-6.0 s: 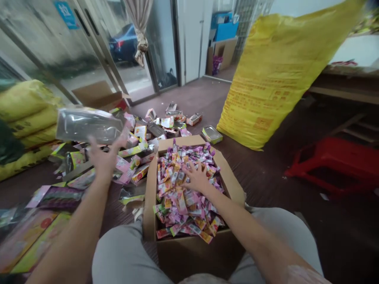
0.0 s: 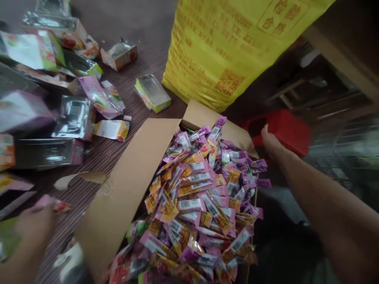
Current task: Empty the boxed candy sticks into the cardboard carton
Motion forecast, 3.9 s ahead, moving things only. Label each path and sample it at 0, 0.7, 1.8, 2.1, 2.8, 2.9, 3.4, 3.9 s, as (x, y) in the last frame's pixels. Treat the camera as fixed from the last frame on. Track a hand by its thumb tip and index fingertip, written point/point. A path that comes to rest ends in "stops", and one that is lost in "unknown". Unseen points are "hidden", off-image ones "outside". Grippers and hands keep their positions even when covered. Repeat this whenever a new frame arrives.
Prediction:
brown cardboard carton: hidden (194, 212) (226, 220) (201, 216) (196, 216) (203, 220) (195, 208) (190, 201)

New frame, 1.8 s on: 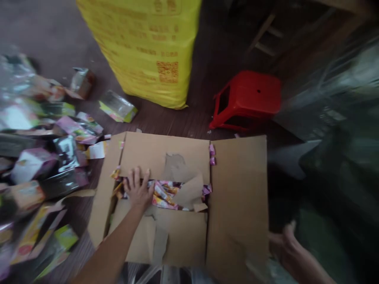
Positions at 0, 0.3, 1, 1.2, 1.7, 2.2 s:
brown cardboard carton: (175, 201) (155, 203) (156, 203) (162, 205) (161, 196) (161, 192)
left hand: (152, 181)/(148, 172) (144, 187)/(143, 173) (107, 242)/(118, 231) (140, 228)/(130, 219) (156, 254)/(144, 238) (155, 239)/(144, 229)
right hand: (273, 221)/(244, 223) (177, 181)/(183, 165) (176, 179)/(181, 167) (181, 161)/(189, 149) (187, 144)/(198, 138) (192, 145)/(204, 141)

